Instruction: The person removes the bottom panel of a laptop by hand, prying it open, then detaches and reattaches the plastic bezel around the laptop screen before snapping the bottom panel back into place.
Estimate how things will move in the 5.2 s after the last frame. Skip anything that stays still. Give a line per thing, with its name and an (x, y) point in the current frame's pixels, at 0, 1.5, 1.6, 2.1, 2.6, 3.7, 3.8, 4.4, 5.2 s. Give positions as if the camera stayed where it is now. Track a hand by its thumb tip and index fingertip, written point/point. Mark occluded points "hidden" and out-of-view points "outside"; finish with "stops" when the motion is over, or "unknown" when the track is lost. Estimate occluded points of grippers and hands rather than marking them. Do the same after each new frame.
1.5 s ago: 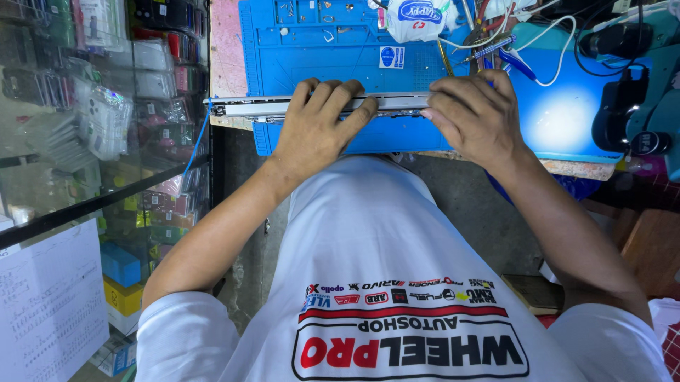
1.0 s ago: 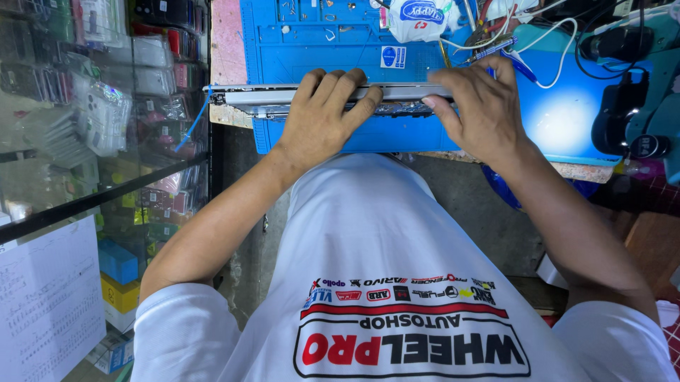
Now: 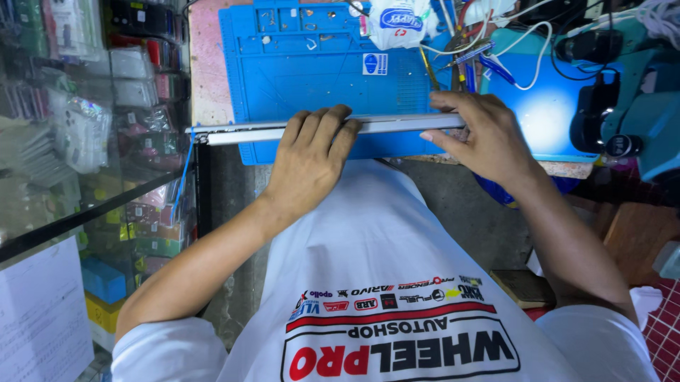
silver HP laptop: (348, 127) (331, 134) (333, 134) (335, 135) (340, 132) (334, 136) (335, 137) (333, 141) (330, 135)
left hand: (344, 143)/(351, 119) (257, 162)/(254, 142) (257, 166)/(260, 146) (272, 167)/(263, 147) (277, 167)/(268, 146) (282, 166)/(271, 147) (281, 161)/(269, 144) (278, 166)/(267, 148) (274, 165)/(275, 154)
right hand: (424, 136)/(434, 97) (413, 149)/(428, 124) (413, 150)/(428, 125) (414, 148)/(426, 124) (432, 137)/(428, 126) (434, 153)/(429, 133) (413, 158)/(414, 136) (396, 145)/(405, 143) (393, 156)/(386, 126)

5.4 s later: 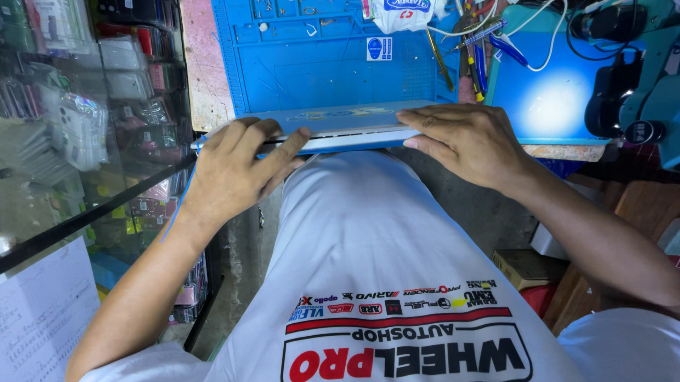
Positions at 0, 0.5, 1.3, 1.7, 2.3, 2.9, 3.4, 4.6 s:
silver HP laptop: (344, 127) (344, 126) (336, 127) (328, 125) (348, 130) (343, 131) (338, 134) (333, 123)
left hand: (294, 161)/(305, 133) (306, 152)/(303, 124) (314, 153)/(304, 114) (288, 147)/(276, 125) (410, 154)/(412, 123) (418, 150)/(412, 122) (399, 151)/(390, 113) (240, 154)/(214, 115)
right hand: (410, 145)/(404, 116) (390, 150)/(385, 108) (364, 150)/(358, 117) (318, 147)/(314, 119) (454, 147)/(453, 122) (450, 146)/(448, 119) (435, 150)/(433, 113) (279, 150)/(262, 107)

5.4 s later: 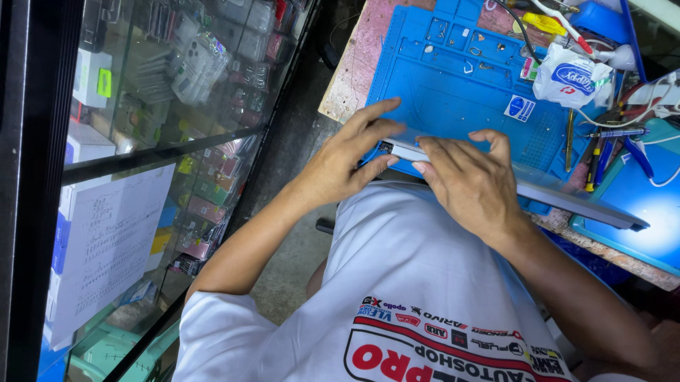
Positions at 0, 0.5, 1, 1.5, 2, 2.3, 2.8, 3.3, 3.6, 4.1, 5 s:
silver HP laptop: (510, 178) (509, 134) (509, 153) (552, 168) (558, 199) (539, 204) (522, 175) (525, 173) (524, 172) (527, 172) (471, 144)
left hand: (393, 163)/(399, 130) (422, 106)/(421, 66) (471, 161)/(459, 107) (504, 166)/(505, 115) (471, 188)/(479, 150) (430, 178)/(428, 150) (416, 171)/(421, 150) (415, 173)/(419, 153) (415, 170)/(419, 150) (421, 158)/(419, 126) (405, 122)/(379, 95)
right hand: (418, 165)/(421, 139) (466, 103)/(472, 85) (511, 126)/(517, 117) (540, 132)/(536, 108) (500, 186)/(500, 155) (442, 187)/(454, 152) (432, 185)/(445, 148) (428, 180)/(443, 153) (438, 186)/(452, 150) (466, 179)/(486, 141) (492, 87)/(508, 101)

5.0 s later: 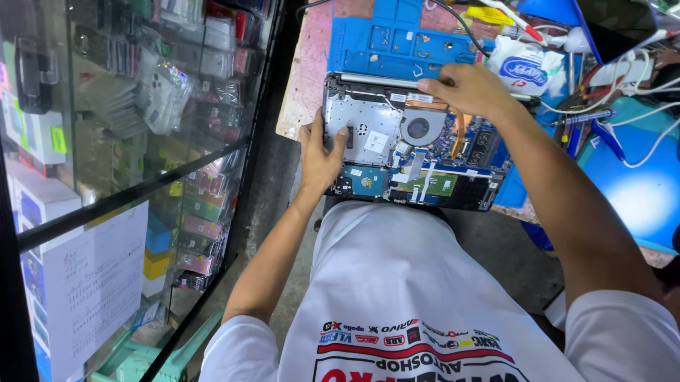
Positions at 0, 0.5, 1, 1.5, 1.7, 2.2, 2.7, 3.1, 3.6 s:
silver HP laptop: (414, 143) (404, 143) (421, 151) (418, 157) (414, 162) (417, 161) (403, 157) (418, 153) (424, 97)
left hand: (346, 133)/(319, 109) (338, 133)/(313, 113) (349, 142)/(326, 121) (343, 147)/(322, 131) (335, 145)/(322, 138) (308, 160)/(315, 158) (312, 184)/(315, 175) (312, 183)/(317, 172) unknown
right hand: (423, 86)/(444, 95) (422, 112)/(431, 91) (473, 208)/(502, 201) (478, 214)/(498, 212) (488, 206)/(484, 208) (490, 199)/(481, 208) (501, 191)/(488, 197) (557, 166)/(545, 152) (638, 79)/(629, 84)

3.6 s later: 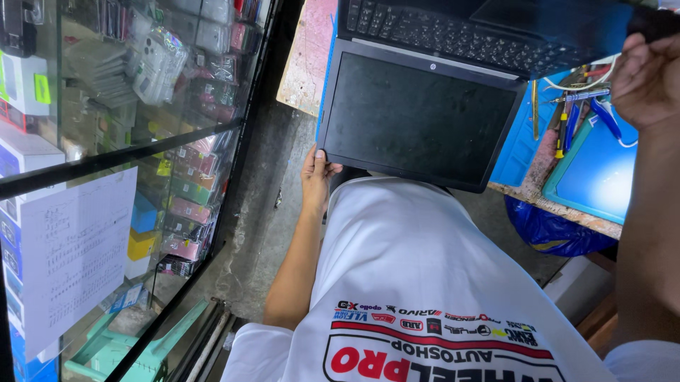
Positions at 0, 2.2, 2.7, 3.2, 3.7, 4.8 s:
silver HP laptop: (433, 66) (410, 106) (429, 123) (424, 140) (407, 88) (423, 89)
right hand: (654, 42)/(645, 46) (415, 185)/(401, 170) (385, 180)/(373, 166) (447, 243)/(443, 236) (421, 125)/(444, 90) (475, 117)/(508, 90)

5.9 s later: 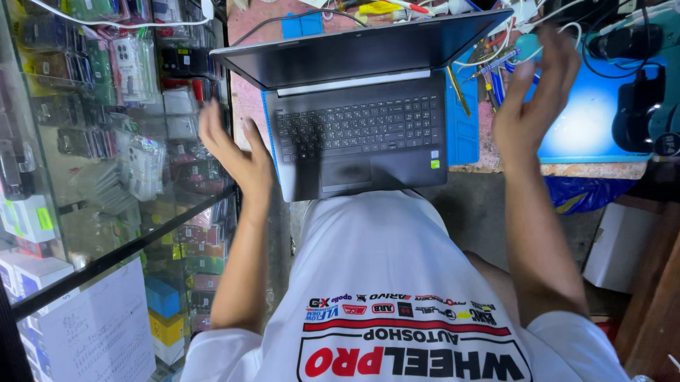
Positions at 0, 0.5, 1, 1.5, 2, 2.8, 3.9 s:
silver HP laptop: (356, 109) (352, 116) (351, 118) (352, 131) (362, 128) (367, 141) (353, 133)
left hand: (249, 123)/(218, 106) (251, 108)/(244, 87) (270, 174)/(272, 158) (289, 200)/(291, 185) (300, 201)/(302, 184) (295, 151)/(277, 154) (241, 173)/(270, 163)
right hand: (520, 67)/(535, 37) (463, 80)/(466, 62) (452, 157)/(452, 144) (436, 181)/(436, 175) (430, 178)/(430, 169) (440, 123)/(451, 134) (448, 78)/(433, 77)

